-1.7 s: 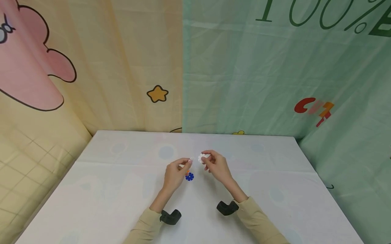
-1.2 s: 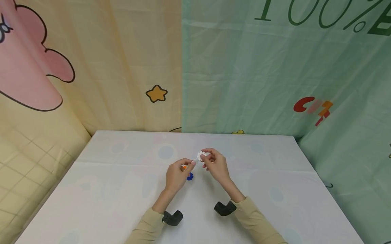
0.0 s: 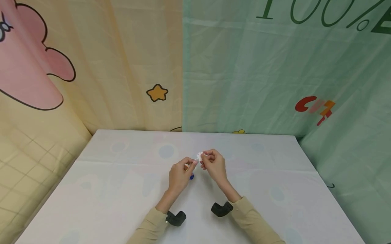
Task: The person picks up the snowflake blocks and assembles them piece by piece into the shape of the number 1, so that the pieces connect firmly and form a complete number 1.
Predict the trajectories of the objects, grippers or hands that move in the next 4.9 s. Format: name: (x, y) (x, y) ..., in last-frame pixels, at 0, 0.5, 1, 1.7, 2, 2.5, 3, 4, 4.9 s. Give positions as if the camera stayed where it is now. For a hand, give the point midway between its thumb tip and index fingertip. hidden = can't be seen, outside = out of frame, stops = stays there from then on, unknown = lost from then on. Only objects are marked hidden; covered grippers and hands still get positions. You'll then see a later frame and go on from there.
white snowflake block: (200, 157) (199, 156) (197, 158) (182, 158) (183, 155) (184, 155) (184, 156) (191, 161) (194, 160)
blue snowflake block: (191, 177) (191, 177) (191, 177) (191, 177) (191, 177) (189, 175) (193, 173) (203, 154) (200, 155)
white and green snowflake block chain: hidden hidden (185, 168) (173, 165) (173, 163) (174, 163) (175, 164) (184, 166) (184, 166)
left hand: (195, 164) (195, 163) (194, 161) (181, 159) (180, 157) (182, 156) (184, 158) (191, 162) (194, 162)
right hand: (200, 155) (199, 155) (198, 156) (194, 162) (190, 170) (188, 176) (191, 173) (201, 153) (197, 155)

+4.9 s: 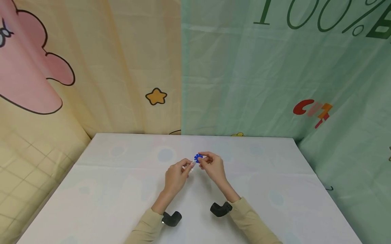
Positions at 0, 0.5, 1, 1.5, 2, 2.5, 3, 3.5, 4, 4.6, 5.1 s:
white snowflake block: (192, 163) (189, 165) (185, 164) (183, 167) (178, 166) (179, 165) (178, 167) (182, 167) hidden hidden hidden
blue snowflake block: (199, 158) (194, 161) (191, 162) (188, 164) (183, 162) (183, 162) (182, 163) (187, 164) (190, 164) (194, 167) (196, 168)
orange snowflake block: (184, 173) (184, 173) (184, 173) (184, 173) (184, 173) (184, 172) (189, 171) (196, 160) (196, 162) (199, 165) (199, 167)
white and green snowflake block chain: (183, 169) (180, 170) (177, 169) (177, 171) (172, 170) (172, 169) (173, 169) (177, 170) (180, 170) (184, 172) (186, 173)
left hand: (192, 166) (189, 167) (185, 165) (186, 167) (181, 166) (182, 165) (181, 166) (185, 169) (189, 169) (193, 171) (194, 172)
right hand: (196, 158) (193, 159) (194, 159) (192, 159) (188, 167) (182, 173) (188, 171) (194, 160) (194, 159) (197, 163) (198, 165)

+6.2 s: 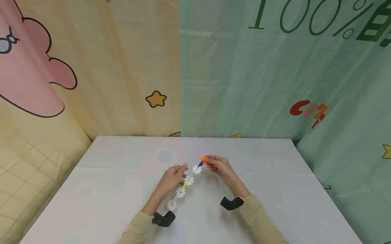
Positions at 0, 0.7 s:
white snowflake block: (197, 169) (202, 161)
blue snowflake block: (201, 164) (203, 156)
orange snowflake block: (205, 160) (204, 152)
white and green snowflake block chain: (183, 190) (199, 185)
left hand: (187, 170) (198, 182)
right hand: (204, 159) (203, 151)

